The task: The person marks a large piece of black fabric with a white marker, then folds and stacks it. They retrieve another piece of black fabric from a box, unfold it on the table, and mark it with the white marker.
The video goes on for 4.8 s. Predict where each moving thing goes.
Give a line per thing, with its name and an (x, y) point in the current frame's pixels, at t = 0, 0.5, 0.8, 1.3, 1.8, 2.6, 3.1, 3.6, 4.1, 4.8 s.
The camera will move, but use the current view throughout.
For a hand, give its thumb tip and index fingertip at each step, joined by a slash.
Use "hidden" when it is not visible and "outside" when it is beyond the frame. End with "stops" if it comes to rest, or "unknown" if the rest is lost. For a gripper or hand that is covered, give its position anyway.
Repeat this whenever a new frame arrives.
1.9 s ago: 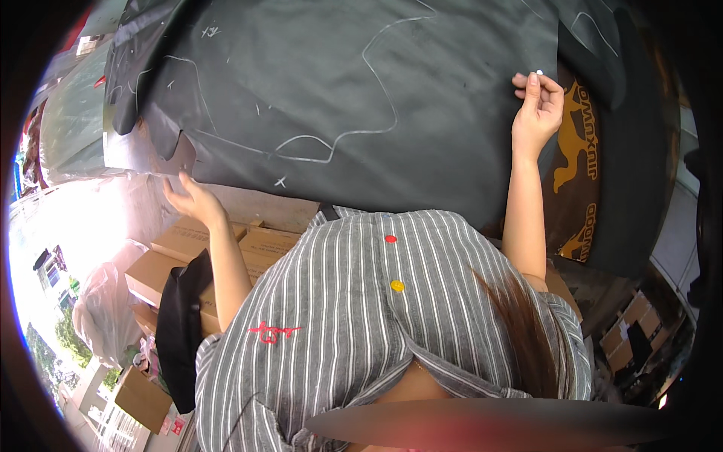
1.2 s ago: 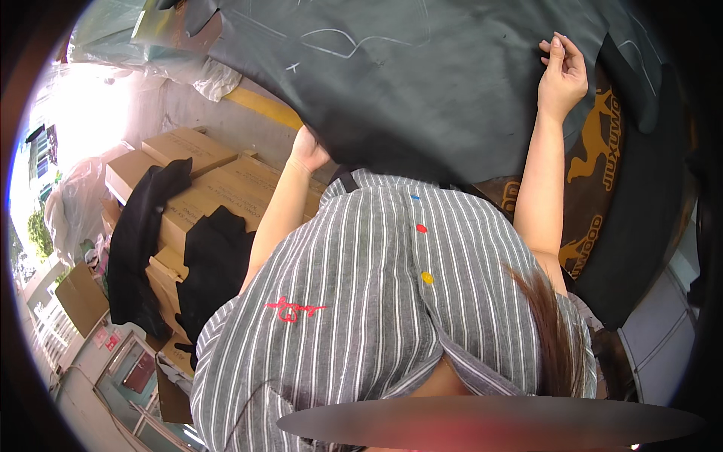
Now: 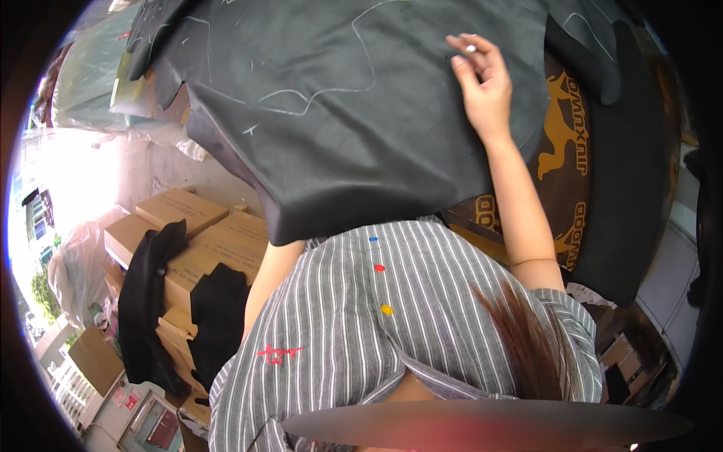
large black leather sheet with white markings: (361, 68) (360, 59) (355, 55) (356, 53) (360, 38) (334, 57) stops
white chalk marker: (470, 47) (475, 26) (451, 31) (465, 31) (454, 71) (466, 115) (402, 54) (369, 29) (319, 95) (288, 82)
left hand: (284, 153)/(298, 140) (313, 126)/(325, 122) (318, 120)/(329, 118) (319, 114)/(331, 113) (171, 159)/(196, 142) (191, 138)/(176, 128) (243, 115)/(239, 91) stops
right hand: (452, 61)/(457, 42) (447, 63)/(465, 25) (427, 95)/(439, 32) (454, 51)/(458, 32) (437, 104)/(445, 73) (444, 135)/(455, 112) (401, 58)/(411, 42) (369, 34)/(373, 31) (324, 95)/(328, 90) (296, 81)/(292, 65)

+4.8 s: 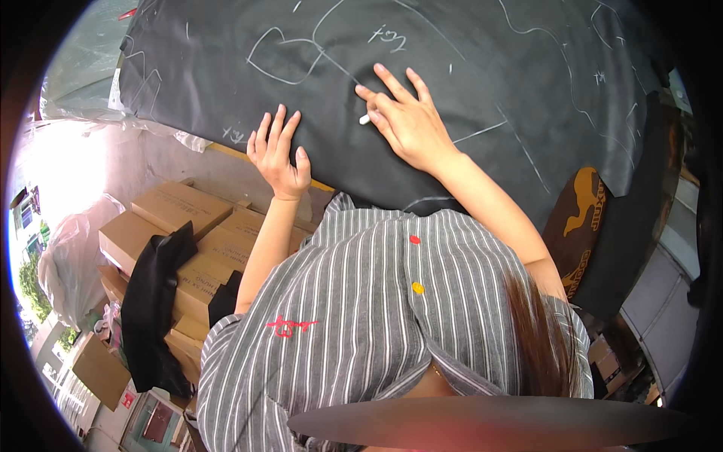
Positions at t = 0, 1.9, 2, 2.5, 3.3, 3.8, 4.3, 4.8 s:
white chalk marker: (366, 119) (378, 84) (384, 46) (336, 38) (326, 53) (331, 83) (360, 120) (380, 155)
right hand: (377, 121)/(370, 98) (384, 82)/(376, 57) (390, 49)/(386, 27) (343, 25)/(337, 10) (328, 44)/(329, 40) (343, 85)/(333, 63) (370, 119)/(370, 108) (384, 144)/(384, 137)

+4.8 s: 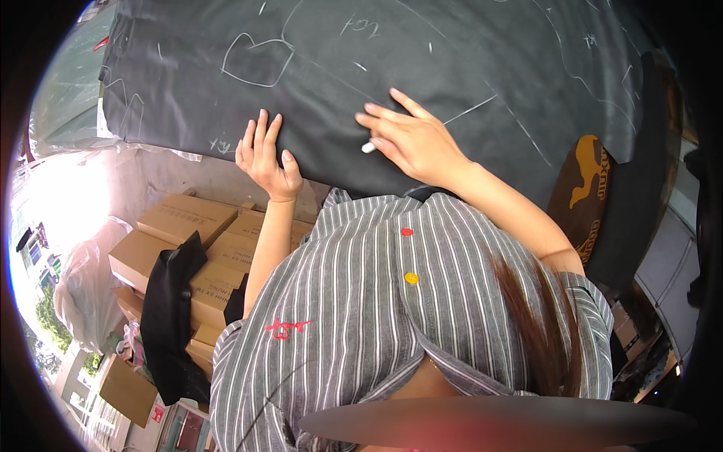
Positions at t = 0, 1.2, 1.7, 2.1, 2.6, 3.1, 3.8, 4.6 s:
white chalk marker: (369, 147) (442, 58) (430, 71) (411, 45) (408, 26) (511, 72) (357, 48) (370, 56)
right hand: (371, 136)/(372, 127) (443, 66)/(443, 57) (427, 78)/(430, 71) (406, 54)/(409, 51) (406, 34)/(409, 28) (508, 76)/(508, 69) (368, 58)/(363, 39) (378, 48)/(374, 36)

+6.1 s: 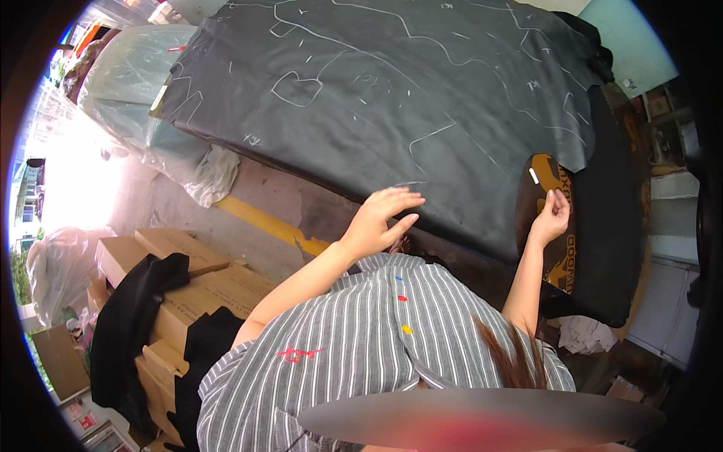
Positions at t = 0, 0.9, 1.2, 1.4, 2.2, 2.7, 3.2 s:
left hand: (414, 219)/(420, 201) (566, 340)/(575, 332) (605, 354)/(616, 341) (651, 259)/(657, 251) (636, 221)/(637, 204) (637, 225)/(639, 213) (640, 141)/(638, 132)
right hand: (555, 192)/(555, 192) (563, 332)/(558, 323) (604, 354)/(598, 327) (618, 366)/(618, 353) (620, 293)/(616, 294) (628, 230)/(625, 227) (611, 139)/(609, 138)

